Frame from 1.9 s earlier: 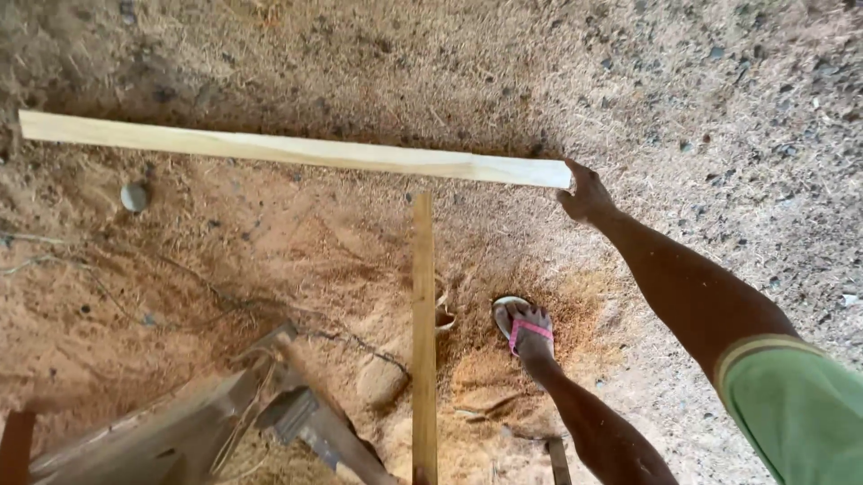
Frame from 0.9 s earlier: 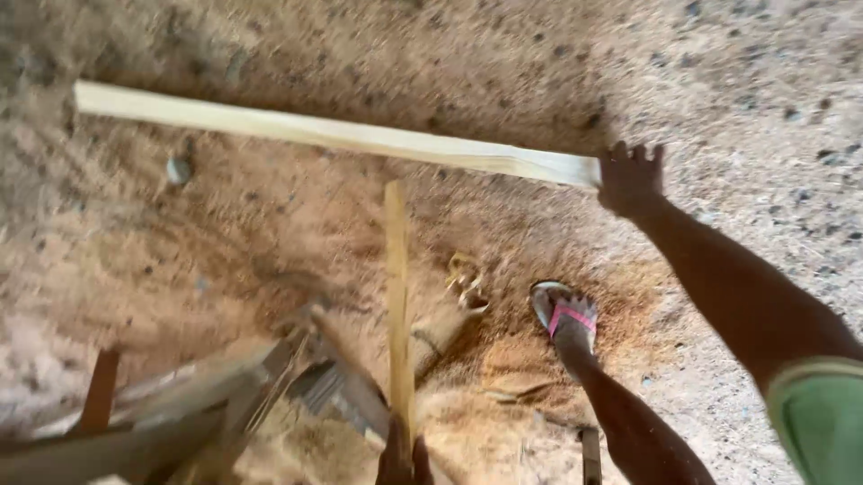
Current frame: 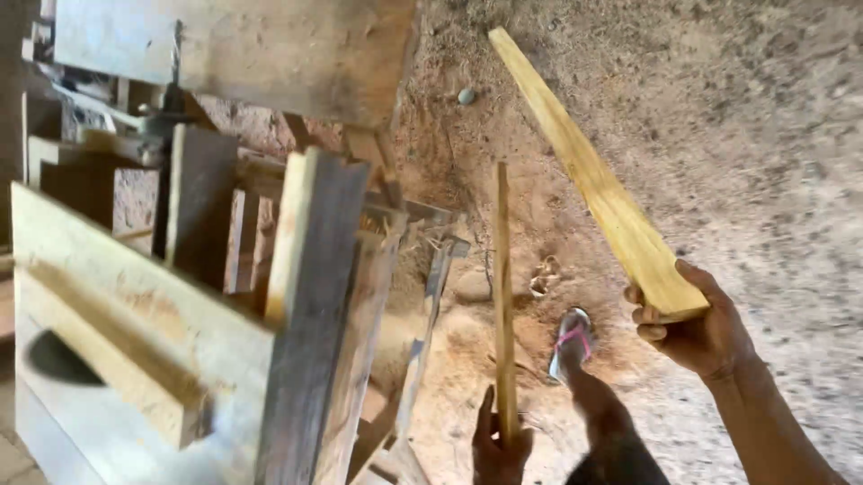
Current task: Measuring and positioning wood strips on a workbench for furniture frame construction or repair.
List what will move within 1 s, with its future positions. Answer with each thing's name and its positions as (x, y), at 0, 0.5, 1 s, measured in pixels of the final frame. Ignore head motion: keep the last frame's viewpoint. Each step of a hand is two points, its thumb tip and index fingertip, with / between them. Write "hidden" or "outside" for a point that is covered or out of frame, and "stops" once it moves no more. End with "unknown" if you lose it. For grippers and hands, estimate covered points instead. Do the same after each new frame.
long pale wooden plank: (580, 162) (571, 180) (567, 162)
narrow yellow wooden push stick: (503, 296) (428, 169) (354, 145)
left hand: (517, 433)/(487, 388) (519, 333)/(473, 295) (472, 255)/(402, 233)
right hand: (683, 279)/(638, 286) (628, 248)/(602, 243) (623, 232)/(603, 239)

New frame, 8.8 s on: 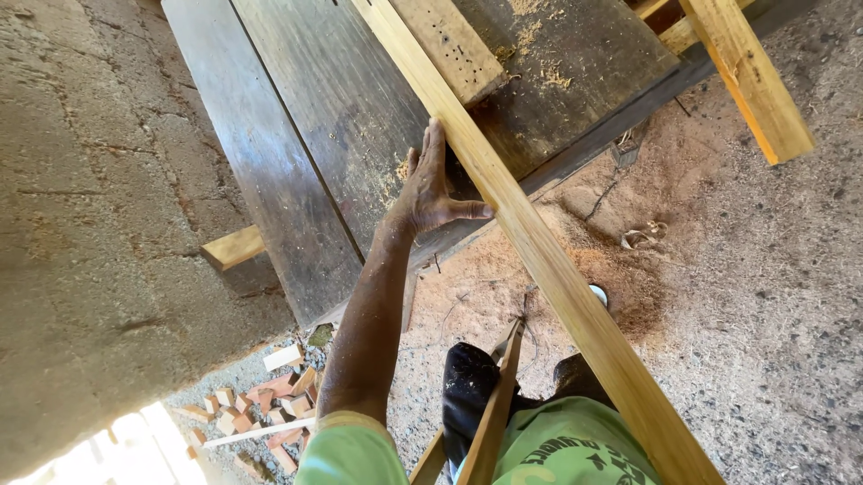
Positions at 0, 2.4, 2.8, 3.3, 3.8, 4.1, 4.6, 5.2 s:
long pale wooden plank: (519, 222) (492, 157) (485, 135) (467, 126) (452, 119) (447, 115) (445, 101) (429, 85)
left hand: (489, 218)/(432, 121) (449, 126)/(432, 97) (465, 138)/(442, 106) (482, 178)/(445, 111) (497, 220)/(451, 150) (493, 209)/(444, 135) (489, 187)/(437, 119) (470, 162)/(423, 99)

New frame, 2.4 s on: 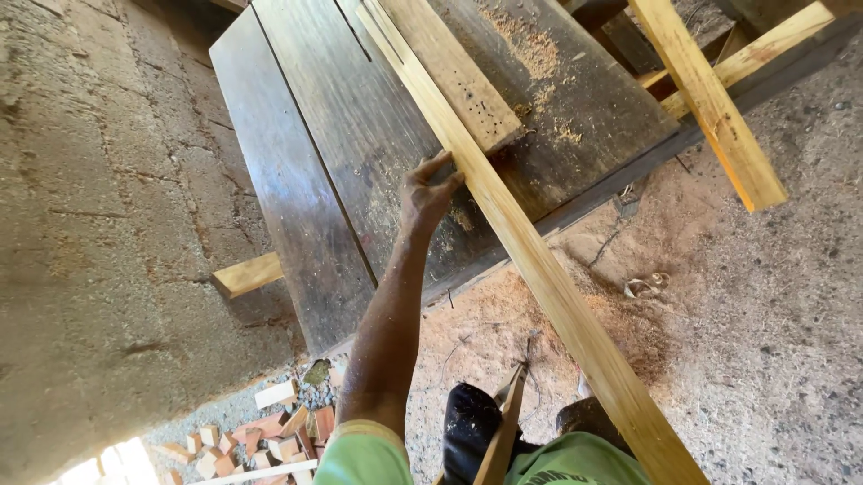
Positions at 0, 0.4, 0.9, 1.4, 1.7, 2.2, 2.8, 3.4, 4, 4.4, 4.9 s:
long pale wooden plank: (502, 209) (496, 189) (481, 180) (466, 172) (462, 169) (461, 158) (447, 142) (445, 138) (440, 131) stops
left hand: (463, 180)/(449, 153) (479, 191)/(458, 161) (494, 228)/(461, 166) (507, 268)/(465, 201) (504, 257)/(458, 187) (500, 236)/(453, 172) (483, 212)/(440, 154) (477, 199)/(471, 186) (500, 233)/(470, 198) (486, 214)/(458, 183) (476, 195)/(449, 166)

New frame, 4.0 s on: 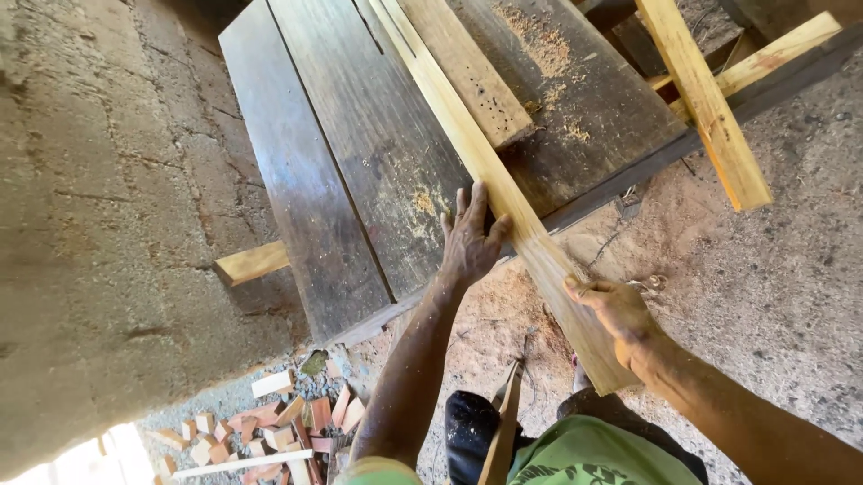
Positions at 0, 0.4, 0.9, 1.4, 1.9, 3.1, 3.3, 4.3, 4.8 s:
long pale wooden plank: (452, 115) (448, 112) (451, 111) (456, 115) (440, 95) (432, 88) (434, 81) (423, 87) (432, 103)
left hand: (509, 219)/(479, 184) (496, 200)/(467, 168) (485, 180)/(459, 151) (477, 157)/(445, 134) (483, 179)/(459, 163) (475, 168)/(453, 146) (490, 213)/(473, 187) (477, 191)/(468, 178) (472, 186)/(463, 173)
right hand: (569, 290)/(571, 299) (555, 271)/(560, 279) (542, 250)/(541, 254) (525, 219)/(535, 230) (516, 210)/(532, 233) (519, 258)/(514, 205) (510, 253)/(511, 196) (502, 215)/(514, 171) (692, 114)/(738, 84)

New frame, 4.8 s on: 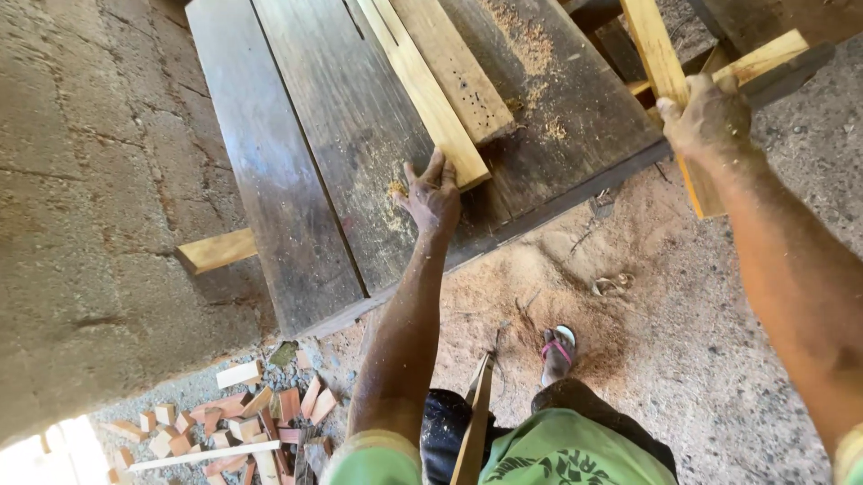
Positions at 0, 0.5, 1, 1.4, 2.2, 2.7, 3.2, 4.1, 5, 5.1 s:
long pale wooden plank: (415, 74) (416, 77) (415, 93) (425, 86) (426, 97) (426, 98) (426, 89) (404, 42) (418, 84) (417, 85)
narrow yellow wooden push stick: (667, 81) (681, 186) (612, 247) (608, 279) (567, 267) (563, 262) (560, 266) (551, 241) (546, 233) (540, 236)
left hand: (453, 162)/(444, 150) (447, 151)/(439, 139) (449, 155)/(439, 144) (446, 143)/(436, 130) (445, 139)/(436, 126) (445, 137)/(435, 125) (449, 148)/(441, 132) (448, 153)/(430, 125) (441, 152)/(428, 128) (440, 152)/(428, 126)
right hand: (665, 103)/(707, 77) (709, 290)/(719, 279) (687, 351)/(682, 343) (720, 416)/(703, 404) (650, 382)/(649, 355) (642, 381)/(640, 348) (631, 375)/(634, 337) (625, 370)/(621, 329) (626, 343)/(629, 312) (614, 343)/(619, 315)

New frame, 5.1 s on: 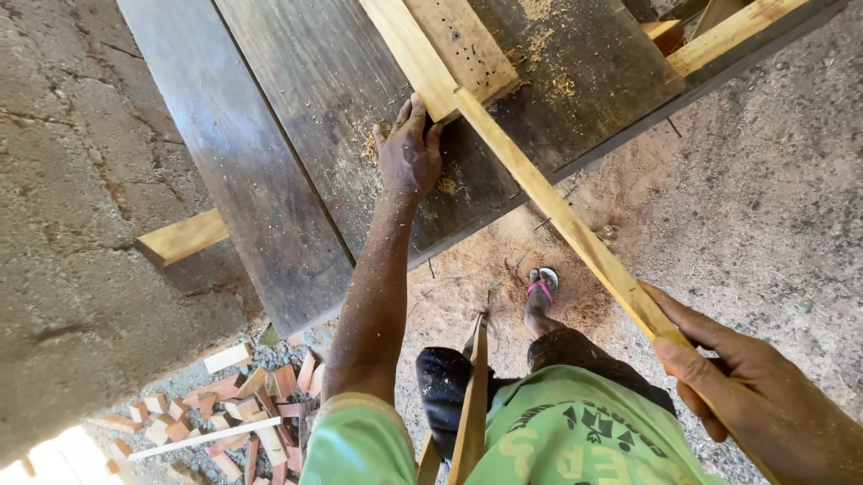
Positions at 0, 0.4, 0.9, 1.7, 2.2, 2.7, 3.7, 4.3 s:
long pale wooden plank: (407, 47) (412, 49) (402, 36) (392, 22) (390, 15) (386, 16) (383, 21) outside
narrow yellow wooden push stick: (577, 233) (582, 220) (577, 217) (577, 222) (574, 214) (570, 211) (554, 191) (540, 176)
left hand: (433, 126)/(417, 95) (433, 124)/(415, 90) (431, 120)/(412, 88) (422, 114)/(406, 82) (417, 101)/(405, 76) (400, 91)/(402, 84) (398, 73)/(394, 62) (383, 64)/(387, 68)
right hand: (659, 345)/(654, 307) (658, 332)/(655, 295) (653, 324)/(655, 285) (636, 316)/(634, 266) (622, 299)/(623, 254) (613, 287)/(616, 244) (596, 259)/(589, 213) (579, 241)/(571, 198)

